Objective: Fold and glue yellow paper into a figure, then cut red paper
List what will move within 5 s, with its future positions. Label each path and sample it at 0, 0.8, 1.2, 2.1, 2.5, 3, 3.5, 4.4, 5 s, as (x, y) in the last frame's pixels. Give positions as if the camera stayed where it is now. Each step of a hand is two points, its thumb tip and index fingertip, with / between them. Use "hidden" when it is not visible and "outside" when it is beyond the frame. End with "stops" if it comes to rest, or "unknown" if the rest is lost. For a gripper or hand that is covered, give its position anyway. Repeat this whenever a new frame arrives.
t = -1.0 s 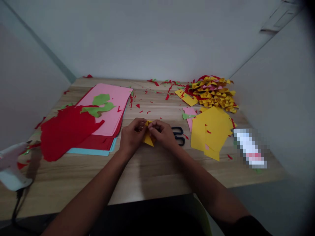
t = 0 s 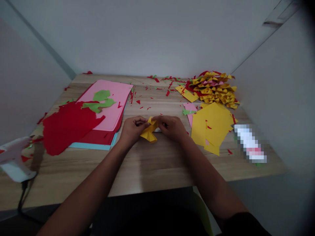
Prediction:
folded yellow paper figure: (150, 130) (149, 133) (149, 134) (151, 136) (148, 139) (152, 132) (154, 131) (150, 122) (147, 121)
left hand: (152, 125)/(149, 124) (151, 127)/(151, 125) (153, 127)/(152, 126) (154, 129)/(152, 125) (153, 125)/(153, 127) (151, 122)/(149, 118) (150, 124)/(146, 120) (146, 121)/(138, 110) (161, 211)/(163, 216)
right hand: (160, 124)/(151, 121) (159, 128)/(154, 128) (156, 128)/(155, 128) (155, 123)/(155, 116) (153, 124)/(152, 117) (155, 122)/(156, 120) (155, 121)/(156, 121) (155, 122)/(156, 111) (154, 122)/(157, 109)

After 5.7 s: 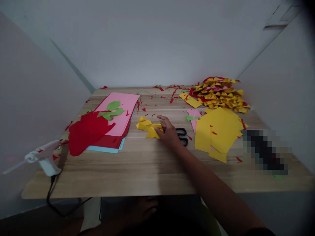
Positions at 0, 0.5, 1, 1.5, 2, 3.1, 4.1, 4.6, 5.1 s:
folded yellow paper figure: (149, 127) (149, 127) (146, 129) (154, 123) (153, 124) (152, 125) (155, 121) stops
left hand: (156, 211)/(161, 212) (157, 201)/(159, 199) (151, 205)/(159, 206) (153, 124)/(152, 122) (149, 121)/(147, 121) (150, 121)/(149, 125) (151, 123)/(149, 124) stops
right hand: (156, 128)/(156, 117) (157, 128)/(157, 117) (153, 130)/(155, 116) (159, 121)/(162, 112) (159, 123)/(159, 126) (159, 123)/(163, 129) (162, 120)/(164, 121) (164, 119)/(165, 117) (158, 124)/(159, 124)

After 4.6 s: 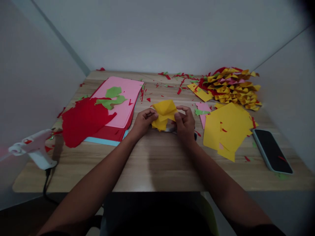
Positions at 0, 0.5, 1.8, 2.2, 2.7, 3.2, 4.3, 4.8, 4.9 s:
folded yellow paper figure: (164, 114) (164, 112) (159, 115) (160, 119) (156, 118) (159, 116) (160, 114) (161, 118) (161, 117)
left hand: (160, 116)/(156, 116) (160, 116)/(156, 116) (156, 114)/(155, 111) (154, 111)/(153, 108) (150, 107)/(149, 112) (147, 105)/(150, 109) (161, 118)/(161, 116) (162, 123)/(162, 122) (162, 123)/(161, 122)
right hand: (176, 113)/(176, 110) (168, 118)/(167, 118) (162, 122)/(161, 124) (162, 123)/(161, 124) (163, 123)/(161, 123) (164, 121)/(163, 122) (167, 124)/(166, 130) (160, 130)/(160, 131) (162, 127)/(162, 131)

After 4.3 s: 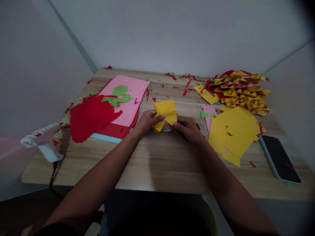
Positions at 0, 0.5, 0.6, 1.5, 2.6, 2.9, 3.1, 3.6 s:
folded yellow paper figure: (165, 114) (166, 118) (167, 118) (165, 114) (176, 113) (176, 112) (175, 114) (172, 144)
left hand: (167, 118)/(167, 116) (168, 123)/(167, 122) (167, 123)/(166, 122) (165, 116)/(166, 114) (162, 114)/(160, 112) (163, 115)/(161, 118) (164, 118)/(163, 113) (164, 158)/(166, 154)
right hand: (173, 124)/(171, 130) (165, 130)/(165, 131) (167, 127)/(167, 131) (167, 125)/(171, 130) (179, 116)/(181, 122) (180, 116)/(182, 122) (178, 117)/(180, 123) (177, 138)/(175, 142)

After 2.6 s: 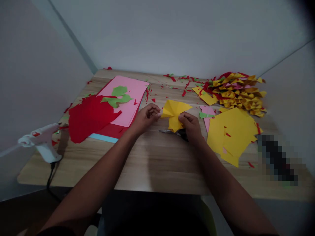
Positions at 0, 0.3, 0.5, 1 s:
folded yellow paper figure: (175, 114) (175, 112) (174, 114) (171, 144)
left hand: (161, 115)/(159, 113) (162, 115)/(160, 118) (163, 118)/(162, 114) (163, 157)/(165, 153)
right hand: (178, 117)/(180, 122) (179, 116)/(181, 122) (177, 118)/(180, 124) (176, 138)/(174, 142)

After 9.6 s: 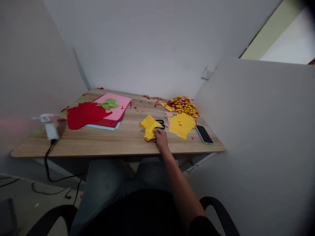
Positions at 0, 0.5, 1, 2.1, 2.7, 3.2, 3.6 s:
folded yellow paper figure: (150, 127) (149, 128) (146, 105) (144, 109) (140, 112) (142, 112) (134, 115)
right hand: (153, 129)/(153, 133) (152, 129)/(151, 133) (147, 109)/(147, 113) (145, 110)/(146, 114) (141, 115)/(142, 118) (143, 113)/(144, 117) (145, 119)/(149, 123)

